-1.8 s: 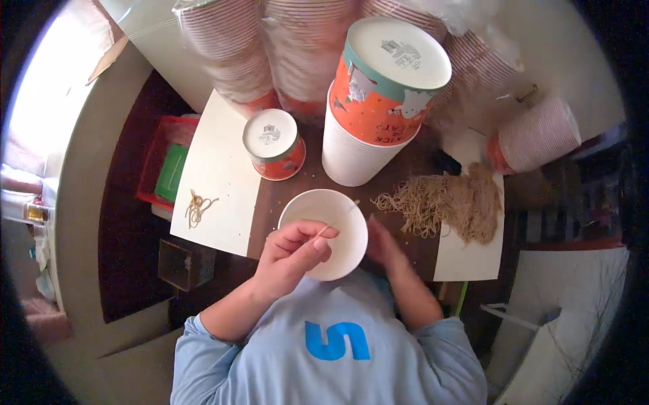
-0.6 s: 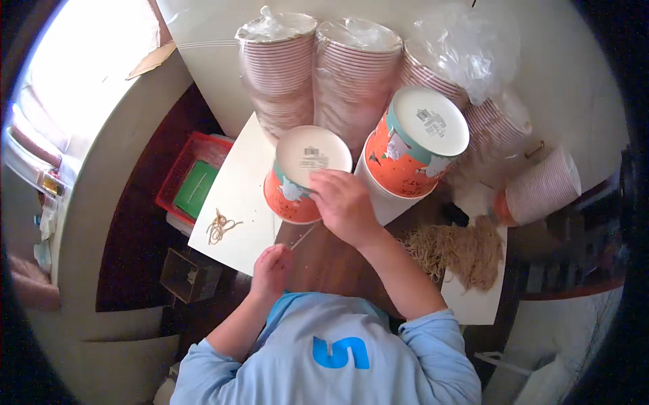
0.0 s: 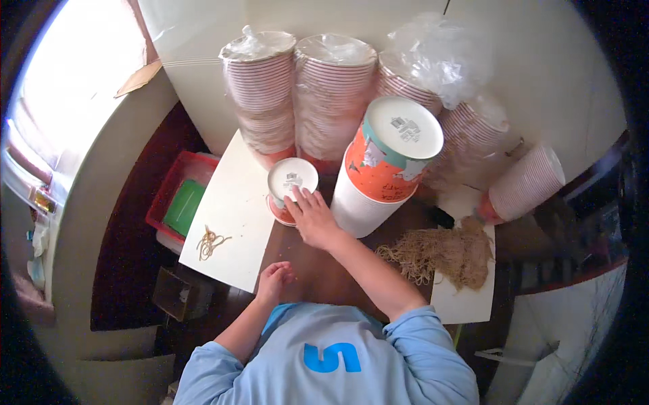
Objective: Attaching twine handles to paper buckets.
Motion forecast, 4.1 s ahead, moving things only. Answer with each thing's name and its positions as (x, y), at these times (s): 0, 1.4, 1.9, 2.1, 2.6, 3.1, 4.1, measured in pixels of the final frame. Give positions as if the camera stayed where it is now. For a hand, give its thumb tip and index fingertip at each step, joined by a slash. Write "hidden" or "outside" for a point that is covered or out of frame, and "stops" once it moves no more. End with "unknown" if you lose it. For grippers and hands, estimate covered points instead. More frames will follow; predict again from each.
orange Halloween paper bucket: hidden (481, 212) (343, 282) (336, 279) (341, 280) (343, 273) (343, 273)
twine strand: hidden hidden hidden hidden hidden (444, 223) (404, 303)
left hand: (284, 267)/(287, 263) (350, 231)/(340, 197) (313, 271)/(319, 259) (309, 267)/(312, 256) (311, 261)/(312, 254) (329, 251)/(336, 239) (351, 290)/(346, 293)
right hand: (298, 220)/(288, 198) (526, 207)/(509, 181) (377, 265)/(376, 266) (407, 252)/(408, 251) (409, 233)/(411, 230) (496, 203)/(488, 207) (423, 308)/(423, 308)

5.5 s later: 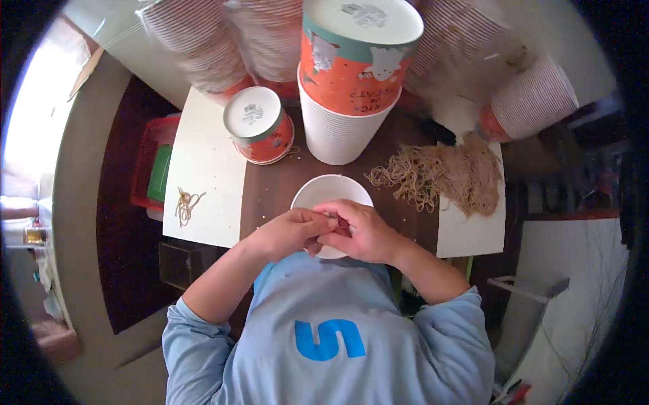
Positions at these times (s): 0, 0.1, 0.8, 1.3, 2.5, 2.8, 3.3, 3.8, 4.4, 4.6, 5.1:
orange Halloween paper bucket: (332, 208) (332, 208) (332, 208) (332, 208) (330, 216) (335, 217) (337, 219) (350, 209) (364, 188) stops
twine strand: (333, 221) (332, 223) (347, 245) (333, 244) (327, 190) (319, 186) (322, 189) (318, 192) (331, 195) (332, 194) (363, 216)
left hand: (329, 223)/(335, 234) (325, 217)/(336, 232) (323, 248)/(329, 256) (325, 246)/(331, 254) (303, 184)/(304, 178) (304, 182)/(309, 179) (304, 185)/(308, 183) (314, 198)/(314, 189) (323, 193)/(326, 189) (324, 193)/(326, 188) (302, 203)/(305, 204)
right hand: (322, 243)/(318, 214) (327, 236)/(322, 216) (367, 248)/(368, 237) (339, 246)/(338, 238) (326, 189)/(327, 192) (322, 186)/(323, 190) (324, 188)/(325, 192) (324, 186)/(325, 190) (332, 186)/(333, 191) (333, 187)/(336, 193) (373, 229)/(378, 226)

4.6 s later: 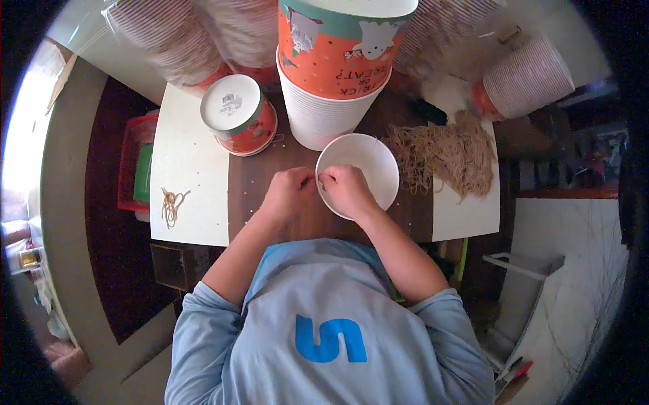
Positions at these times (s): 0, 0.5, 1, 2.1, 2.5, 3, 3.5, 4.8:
twine strand: (321, 183) (356, 205) (334, 190) (326, 231) (329, 233) (332, 235) (333, 235) (349, 221)
left hand: (314, 183)/(315, 177) (290, 195)/(294, 195) (307, 194)/(309, 172) (319, 239)/(327, 245) (315, 224)/(327, 238) (319, 227)/(328, 239) (325, 237)/(330, 242) (309, 199)/(312, 188)
right hand: (322, 176)/(326, 181) (368, 218)/(372, 214) (362, 210)/(362, 207) (329, 244)/(321, 221) (342, 231)/(340, 227) (341, 236)/(342, 230) (341, 235)/(342, 230) (332, 183)/(333, 185)

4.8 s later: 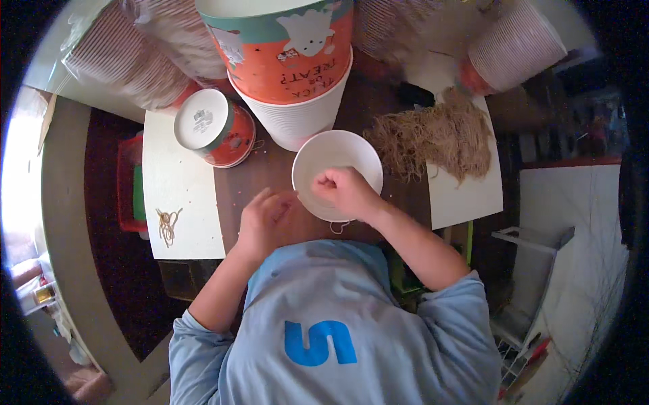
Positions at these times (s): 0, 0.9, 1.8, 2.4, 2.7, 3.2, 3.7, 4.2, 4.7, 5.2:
twine strand: (336, 227) hidden (321, 219) (312, 218) (312, 216) (317, 223) (317, 219) stops
left hand: (291, 210)/(293, 199) (289, 192)/(290, 184) (292, 193)/(294, 190) (305, 228)/(306, 228) (305, 235)/(306, 233) (305, 239)/(311, 222) (312, 227)/(312, 224) (311, 225)/(313, 230) (311, 226)/(313, 229) (307, 234)/(307, 224)

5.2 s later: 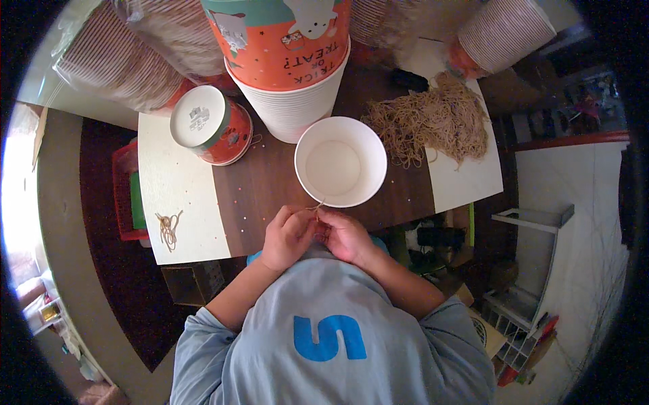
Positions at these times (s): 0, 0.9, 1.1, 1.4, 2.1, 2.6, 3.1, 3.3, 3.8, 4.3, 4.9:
twine strand: (316, 208) (317, 206) (316, 206) (316, 205) (317, 206) (320, 206) (314, 208) (316, 205) (318, 204) (317, 210) (299, 222)
left hand: (311, 224)/(311, 214) (306, 211)/(308, 210) (303, 205)/(305, 203) (304, 204)/(305, 204) (305, 208)/(308, 207) (318, 212)/(318, 207) (316, 211)/(314, 208) (315, 210)/(313, 205) (307, 211)/(309, 207) (308, 219)/(310, 221) (303, 249)/(308, 249)
right hand: (321, 211)/(318, 209) (326, 206)/(318, 203) (327, 206)/(325, 203) (327, 207)/(320, 205) (323, 206)/(316, 204) (321, 210)/(315, 206) (324, 208)/(317, 205) (324, 207)/(318, 205) (327, 204)/(322, 204) (328, 204)/(323, 205) (316, 234)/(309, 224)

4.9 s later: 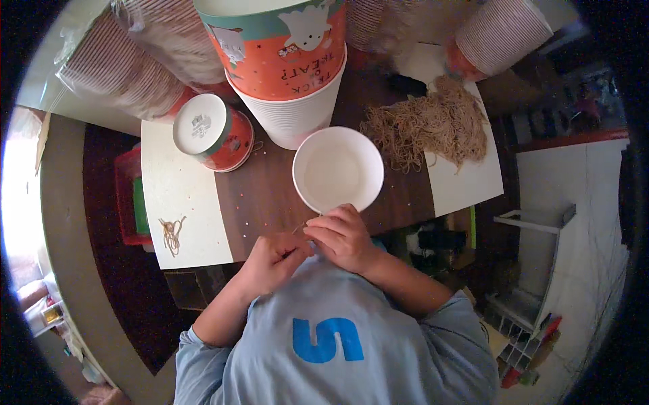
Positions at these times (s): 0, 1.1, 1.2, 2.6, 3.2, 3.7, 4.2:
orange Halloween paper bucket: (338, 171) (338, 171) (338, 171) (338, 171) (338, 171) (313, 211) (315, 212)
twine strand: (299, 228) (302, 230) (299, 225) (307, 224) (309, 233) (342, 215) (343, 215)
left hand: (303, 253)/(309, 254) (293, 232)/(301, 233) (294, 229)/(302, 230) (304, 226)/(309, 231) (302, 243)/(305, 235) (278, 195)/(279, 186) (280, 191)/(283, 184)
right hand: (316, 239)/(310, 229) (299, 240)/(305, 237) (299, 234)/(306, 237) (316, 229)/(309, 220) (319, 236)/(318, 232) (327, 176)/(332, 175) (334, 172)/(339, 173)

